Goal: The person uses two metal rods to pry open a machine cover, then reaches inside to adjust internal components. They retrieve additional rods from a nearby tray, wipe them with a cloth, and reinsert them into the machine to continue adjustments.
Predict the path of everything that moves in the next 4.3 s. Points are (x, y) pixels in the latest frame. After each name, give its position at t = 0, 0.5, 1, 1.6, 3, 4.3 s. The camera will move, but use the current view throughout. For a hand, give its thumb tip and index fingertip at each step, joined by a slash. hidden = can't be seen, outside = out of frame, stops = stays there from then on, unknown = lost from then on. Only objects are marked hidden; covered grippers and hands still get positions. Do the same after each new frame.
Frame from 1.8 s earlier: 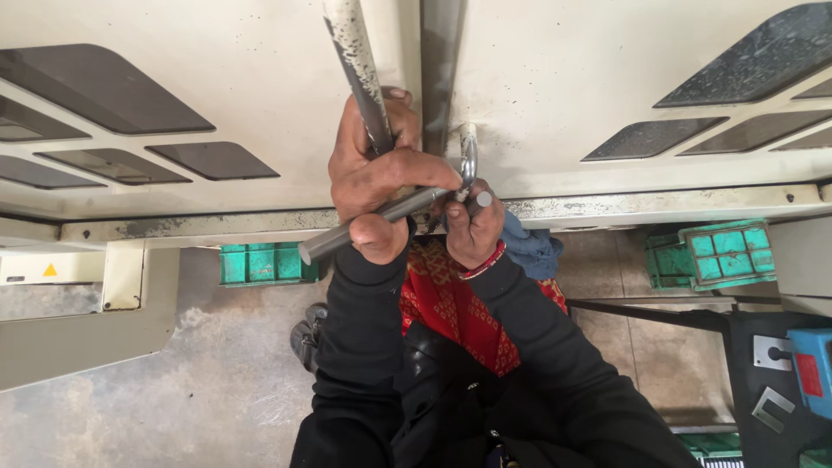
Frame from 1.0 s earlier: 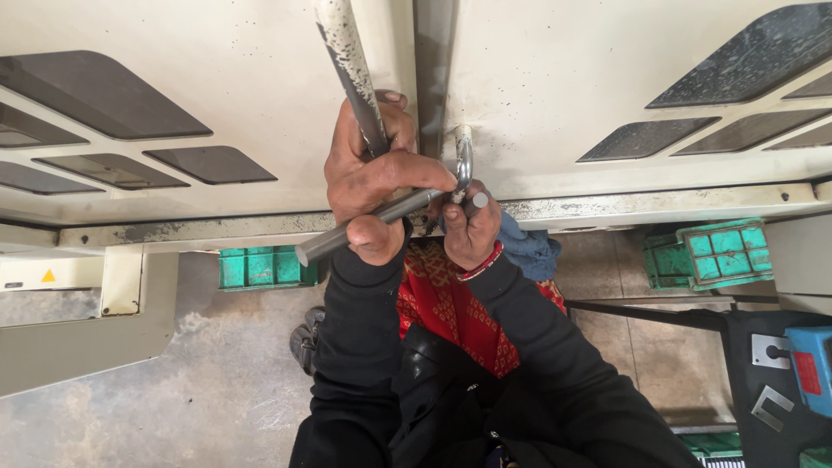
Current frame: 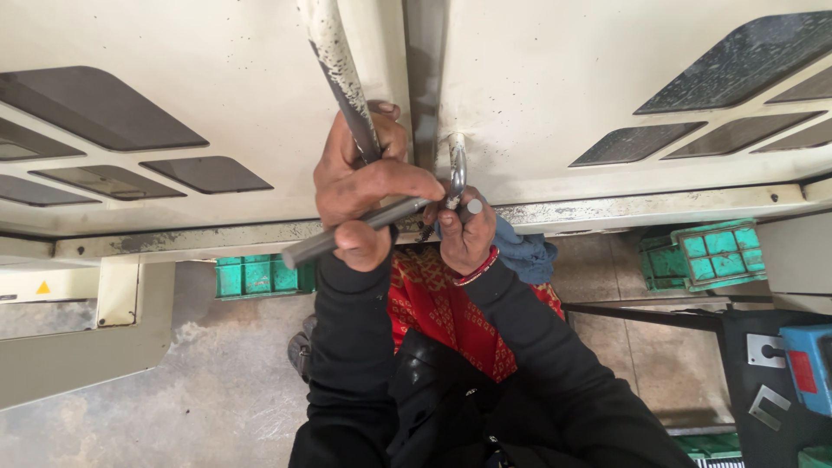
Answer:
cream sliding machine door with chipped painted handle: (202, 120) (193, 122) (199, 121) (196, 120) (207, 154) (200, 167)
steel rod with stepped end: (358, 229) (363, 230) (366, 231) (364, 231) (337, 200) (336, 202)
plain steel rod: (472, 209) (470, 208) (469, 210) (469, 210) (476, 177) (474, 179)
left hand: (329, 250)/(435, 180) (340, 250)/(434, 179) (345, 251)/(437, 177) (345, 251)/(437, 177) (229, 187)/(410, 161) (238, 194)/(407, 162)
right hand: (444, 212)/(439, 186) (443, 210)/(440, 195) (443, 211)/(440, 193) (442, 211)/(439, 193) (463, 197)/(440, 198) (462, 201)/(440, 205)

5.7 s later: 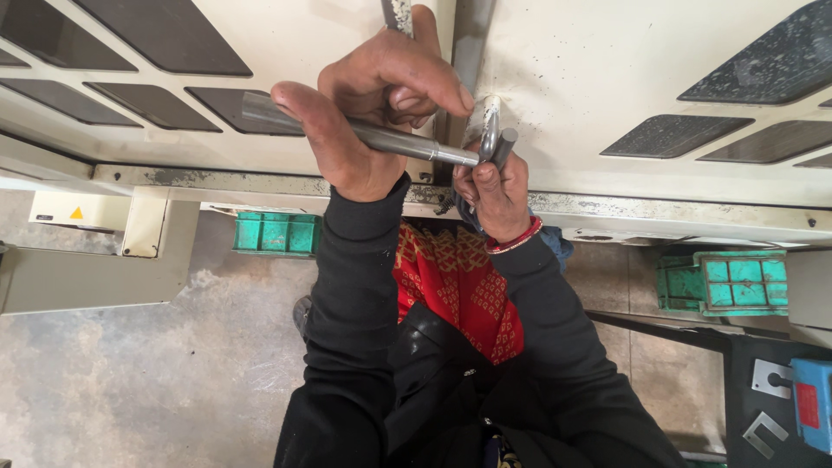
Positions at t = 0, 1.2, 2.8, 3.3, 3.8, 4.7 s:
cream sliding machine door with chipped painted handle: (237, 65) (182, 31) hidden hidden hidden (69, 116)
cream sliding machine door with chrome handle: (663, 91) (663, 91) (663, 91) (663, 91) (663, 91) (646, 79)
steel rod with stepped end: (363, 133) (257, 118) hidden hidden hidden outside
left hand: (269, 108)/(441, 103) (134, 88)/(311, 89) unknown

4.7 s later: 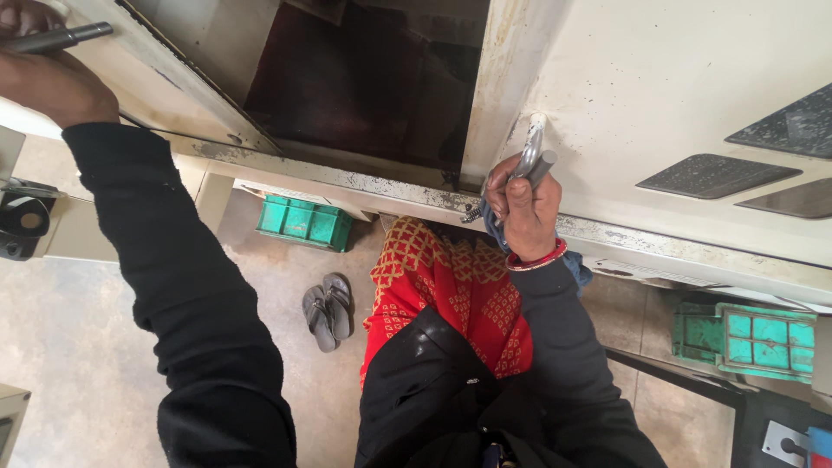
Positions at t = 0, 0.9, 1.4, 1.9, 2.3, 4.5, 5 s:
cream sliding machine door with chipped painted handle: (137, 78) (125, 81) (118, 82) (131, 122) stops
cream sliding machine door with chrome handle: (695, 120) outside outside hidden hidden hidden outside
steel rod with stepped end: (49, 40) (62, 41) (68, 42) (273, 11) (314, 60) (304, 137) (426, 217)
plain steel rod: (539, 170) (820, 287) (587, 243) (411, 211) (431, 205) hidden hidden
shiny machined steel rod: hidden hidden hidden outside (357, 58) (306, 128) (422, 188)
blue cloth: (572, 265) (687, 288) outside hidden hidden hidden (760, 302)
right hand: (519, 185)/(497, 185) outside (706, 265)/(717, 257) (415, 209)/(409, 191) (429, 207)/(431, 197) unknown

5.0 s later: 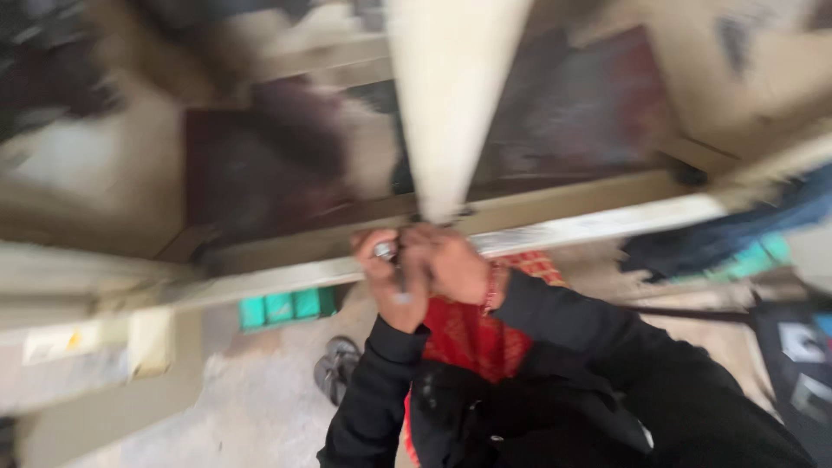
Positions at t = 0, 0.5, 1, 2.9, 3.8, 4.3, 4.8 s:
steel rod with stepped end: (400, 276) (628, 156) (631, 149) hidden hidden hidden hidden
shiny machined steel rod: (385, 251) outside (549, 7) (552, 216) (546, 227) (553, 231) (547, 225)
shiny machined steel rod: hidden outside outside (572, 194) (568, 205) (573, 214) (569, 204)
left hand: (412, 250)/(386, 235) outside outside (548, 225)/(556, 197) (543, 232)/(551, 205) (549, 238)/(556, 211) (543, 235)/(547, 212)
right hand: (416, 272)/(401, 249) (622, 157)/(633, 137) (621, 143)/(629, 142) unknown

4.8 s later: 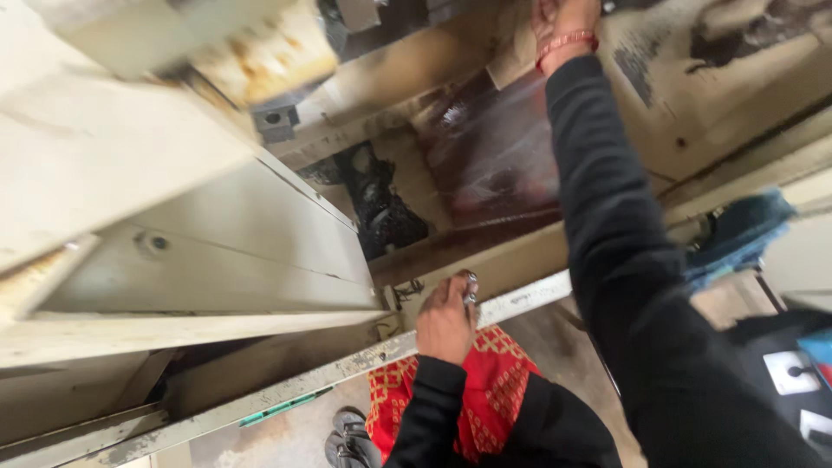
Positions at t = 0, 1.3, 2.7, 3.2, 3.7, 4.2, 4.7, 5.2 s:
cream sliding machine door with chipped painted handle: (71, 439) (71, 439) (71, 439) (82, 413) (91, 391) (149, 369) (168, 320) (152, 312)
cream sliding machine door with chrome handle: (761, 162) (778, 105) (452, 212) (496, 187) (504, 170) (502, 110) (538, 131) (416, 176)
shiny machined steel rod: (469, 296) (457, 290) outside outside outside outside outside (386, 440)
shiny machined steel rod: (472, 281) (457, 276) outside outside outside outside (255, 463) (397, 433)
blue cloth: (734, 237) (734, 237) (450, 334) (464, 320) (452, 326) (448, 274) (490, 313) (410, 306)
left hand: (470, 306)/(464, 285) (458, 296)/(450, 272) outside unknown

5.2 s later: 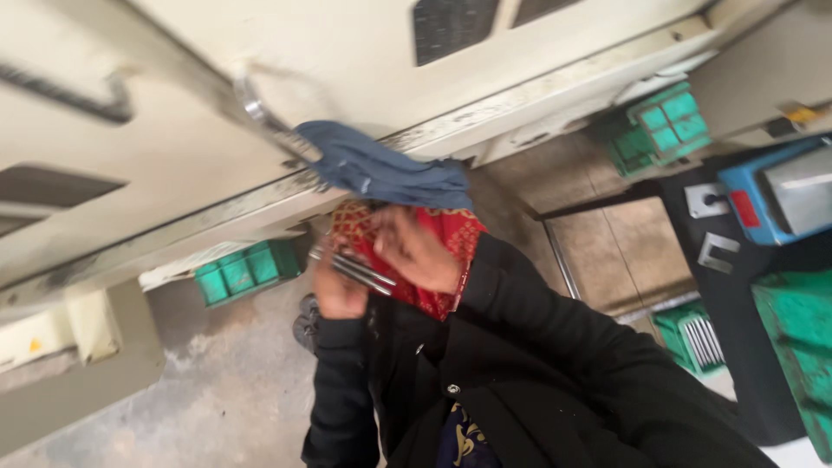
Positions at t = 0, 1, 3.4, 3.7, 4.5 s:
shiny machined steel rod: (351, 274) (441, 212) (477, 216) (476, 215) (574, 217)
shiny machined steel rod: (361, 269) (750, 170) hidden outside (581, 203)
left hand: (324, 234)/(335, 233) (430, 193)/(442, 185) (477, 202)/(485, 196) (477, 199)/(486, 194) (574, 194)/(588, 198)
right hand: (376, 246)/(389, 196) (712, 187)/(723, 183) (813, 213)/(828, 218) (817, 211)/(829, 214) (594, 227)/(596, 218)

